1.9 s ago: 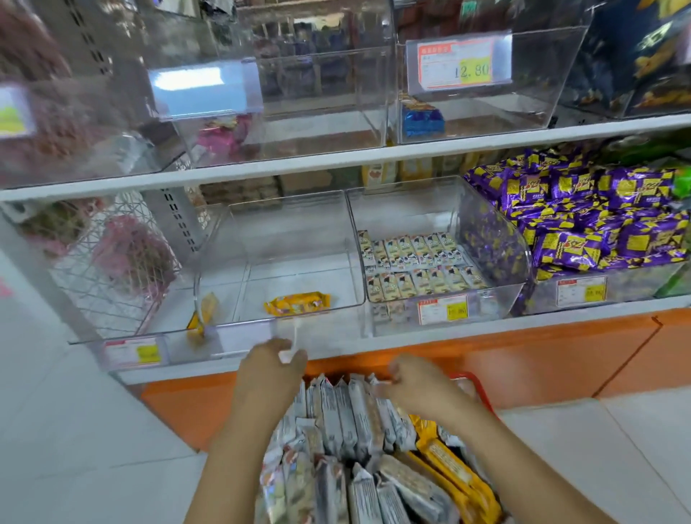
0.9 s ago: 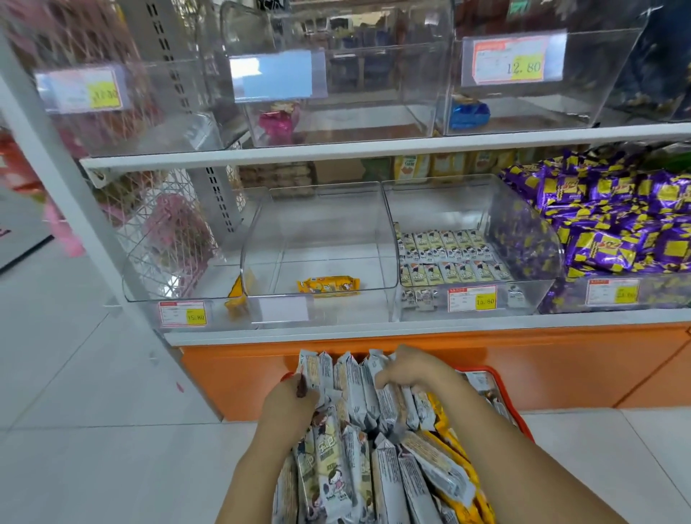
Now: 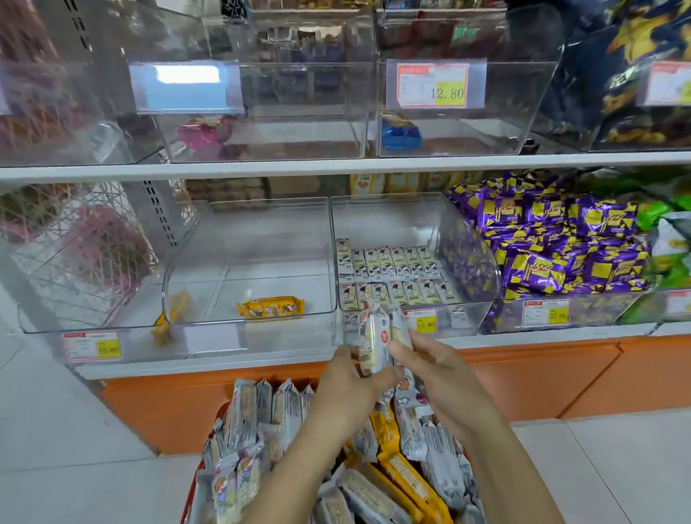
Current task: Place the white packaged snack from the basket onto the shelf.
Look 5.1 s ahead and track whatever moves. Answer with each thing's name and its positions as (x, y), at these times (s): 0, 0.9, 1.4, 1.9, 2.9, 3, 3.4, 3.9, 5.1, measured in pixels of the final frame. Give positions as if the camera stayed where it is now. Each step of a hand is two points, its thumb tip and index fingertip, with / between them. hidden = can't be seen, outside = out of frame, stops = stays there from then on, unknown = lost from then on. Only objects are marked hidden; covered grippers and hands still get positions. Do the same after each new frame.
pair of white snack packets: (384, 344) (408, 277) (392, 258) (383, 236) (368, 254) stops
left hand: (403, 359)/(376, 348) (380, 286)/(386, 295) (411, 283)/(404, 274) (375, 248)/(359, 222) (346, 326)/(343, 349) (375, 384)/(363, 418) outside outside outside
right hand: (390, 344)/(382, 334) (458, 280)/(438, 256) (383, 244)/(413, 239) (373, 235)/(391, 240) (404, 314)/(421, 337) (411, 388)/(440, 407) outside outside outside

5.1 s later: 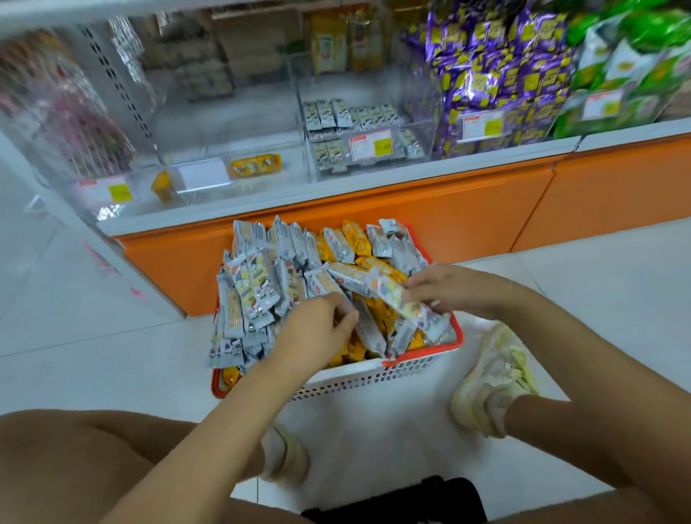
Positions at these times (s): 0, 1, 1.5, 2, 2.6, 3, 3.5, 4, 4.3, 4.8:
white snack packet: (402, 300) (357, 234) (351, 168) (342, 94) (335, 80) (378, 87) (363, 104) stops
white snack packet: hidden (299, 221) (312, 171) (324, 119) (315, 86) (367, 91) (351, 108) stops
pair of white snack packets: hidden hidden hidden hidden hidden hidden hidden (334, 216) (329, 234) (333, 228)
left hand: (356, 308)/(350, 322) (300, 204)/(303, 206) (317, 157)/(327, 167) (332, 108)/(334, 108) (332, 86)/(339, 88) (308, 104)/(287, 87) (311, 119)/(300, 99) (272, 166)/(272, 178) (275, 230)/(267, 227) (295, 229)/(283, 232)
right hand: (398, 296)/(397, 297) (365, 229)/(372, 234) (339, 137)/(348, 153) (355, 75)/(356, 100) (329, 110)/(336, 68) (363, 100)/(394, 86) (356, 115)/(362, 106) (336, 173)/(346, 176) (329, 256)/(337, 219) (340, 237)/(345, 231)

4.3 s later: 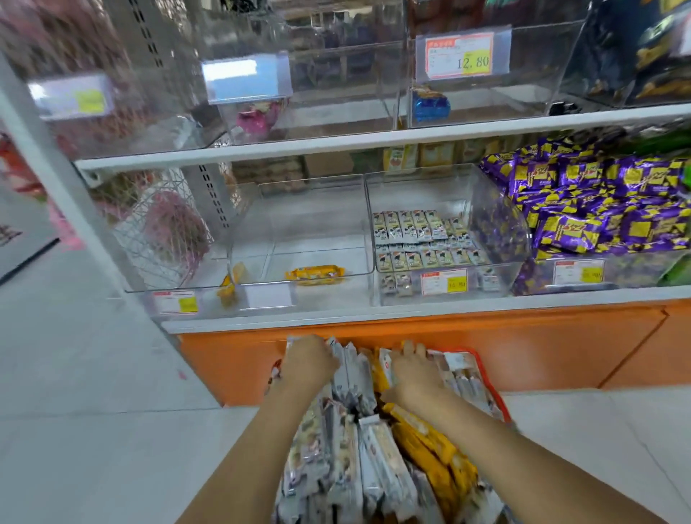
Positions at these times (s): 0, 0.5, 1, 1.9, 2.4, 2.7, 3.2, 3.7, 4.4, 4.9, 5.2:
pair of white snack packets: (387, 367) (391, 360) (415, 354) (448, 274) (459, 206) (454, 219) stops
pair of white snack packets: hidden hidden hidden hidden hidden hidden (441, 364) (441, 379) (441, 361) (468, 329) (465, 330)
left hand: (329, 359)/(321, 362) (350, 356)/(337, 362) (343, 356)/(335, 342) (436, 272)/(441, 274) (383, 244)/(374, 227) (380, 247)/(377, 229) (379, 257)/(382, 262) (409, 392)/(405, 374) (409, 390)/(412, 387) (446, 340)/(445, 337) (446, 327)/(448, 320)
right hand: (384, 392)/(396, 346) (398, 371)/(403, 361) (416, 354)/(413, 350) (431, 303)/(453, 260) (449, 210)/(461, 199) (441, 224)/(444, 218) (434, 253)/(458, 272) (453, 415)/(424, 348) (452, 371)/(435, 351) (491, 334)/(476, 319) (481, 328)/(472, 312)

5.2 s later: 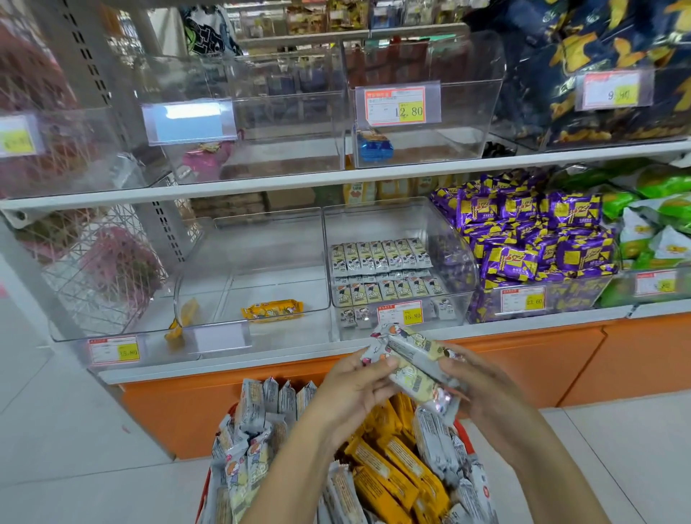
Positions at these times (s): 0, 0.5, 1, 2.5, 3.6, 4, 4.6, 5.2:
pair of white snack packets: (416, 367) (403, 316) (347, 287) stops
pair of white snack packets: hidden hidden (422, 411) (426, 419) (428, 346) (438, 327) (412, 286) (388, 274)
left hand: (398, 364)/(402, 356) (383, 299)/(396, 304) (323, 295)/(326, 276) (343, 419)/(336, 421) (424, 340)/(423, 349) (410, 331)/(418, 331) (422, 298)/(419, 296) (329, 254)/(315, 242)
right hand: (431, 364)/(424, 346) (391, 345)/(408, 299) (341, 287)/(369, 274) (412, 445)/(431, 439) (424, 360)/(412, 341) (483, 328)/(448, 316) (412, 306)/(422, 262) (380, 273)/(410, 246)

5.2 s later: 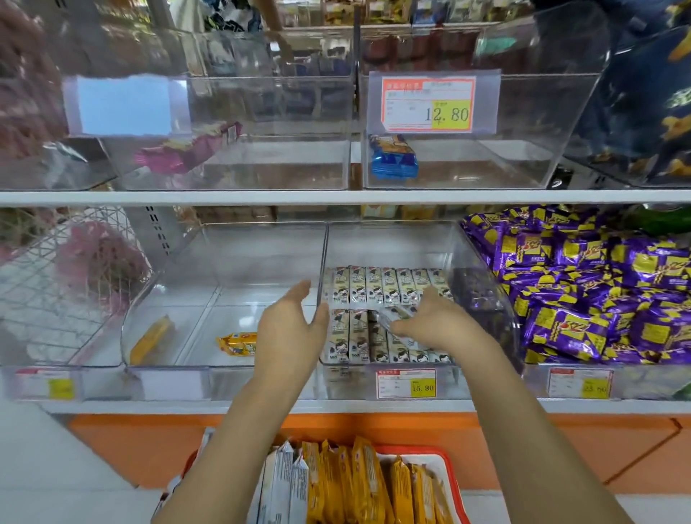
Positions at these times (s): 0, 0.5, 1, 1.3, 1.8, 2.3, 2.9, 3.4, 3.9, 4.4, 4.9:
pair of white snack packets: (397, 322) (382, 335) (389, 334) stops
pair of white snack packets: hidden (281, 500) (281, 500) (272, 484) (308, 483) (363, 464) (401, 432) (435, 317) (425, 333) stops
left hand: (321, 294)/(307, 273) (310, 342)/(317, 323) (208, 451)/(211, 448) (198, 490)/(175, 519) (285, 470)/(260, 518) (342, 451)/(365, 435) (382, 439)/(405, 412) (321, 326)/(311, 303) (322, 341)/(323, 315) (342, 398)/(338, 425) outside
right hand: (387, 320)/(429, 286) (384, 325)/(398, 309) (271, 478)/(317, 438) (247, 494)/(301, 479) (284, 492)/(323, 458) (395, 457)/(380, 421) (379, 468)/(413, 404) (423, 321)/(460, 299) (412, 320)/(438, 312) (438, 343)/(462, 363) outside

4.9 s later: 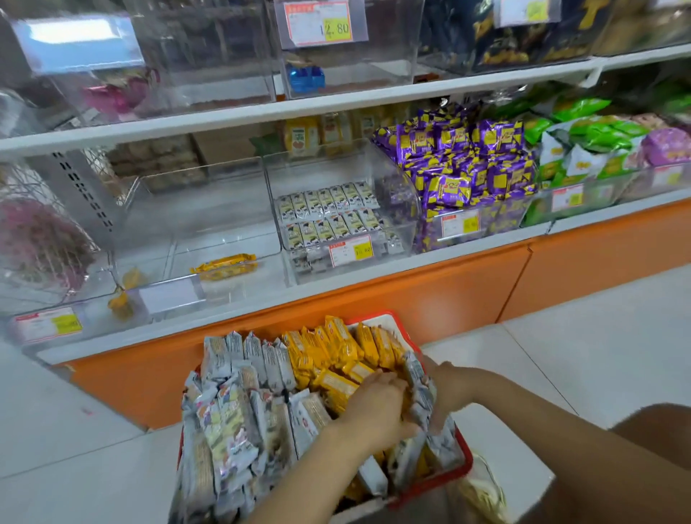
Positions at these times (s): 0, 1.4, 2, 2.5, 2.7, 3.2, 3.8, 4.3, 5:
pair of white snack packets: (423, 400) (431, 294) (411, 268) (405, 234) (411, 234) (379, 182) (375, 211) (332, 182) (279, 193)
left hand: (418, 421)/(404, 373) (416, 307)/(420, 302) (412, 285)/(405, 288) (398, 261)/(395, 261) (408, 260)/(406, 255) (318, 186)/(313, 179) (296, 227)/(290, 228) (287, 206)/(283, 217) (275, 226)/(275, 226)
right hand: (429, 435)/(417, 349) (423, 312)/(412, 260) (416, 268)/(430, 269) (407, 268)/(419, 250) (396, 275)/(426, 251) (375, 200)/(399, 177) (363, 212)/(368, 219) (333, 193)/(340, 193) (297, 198)/(308, 206)

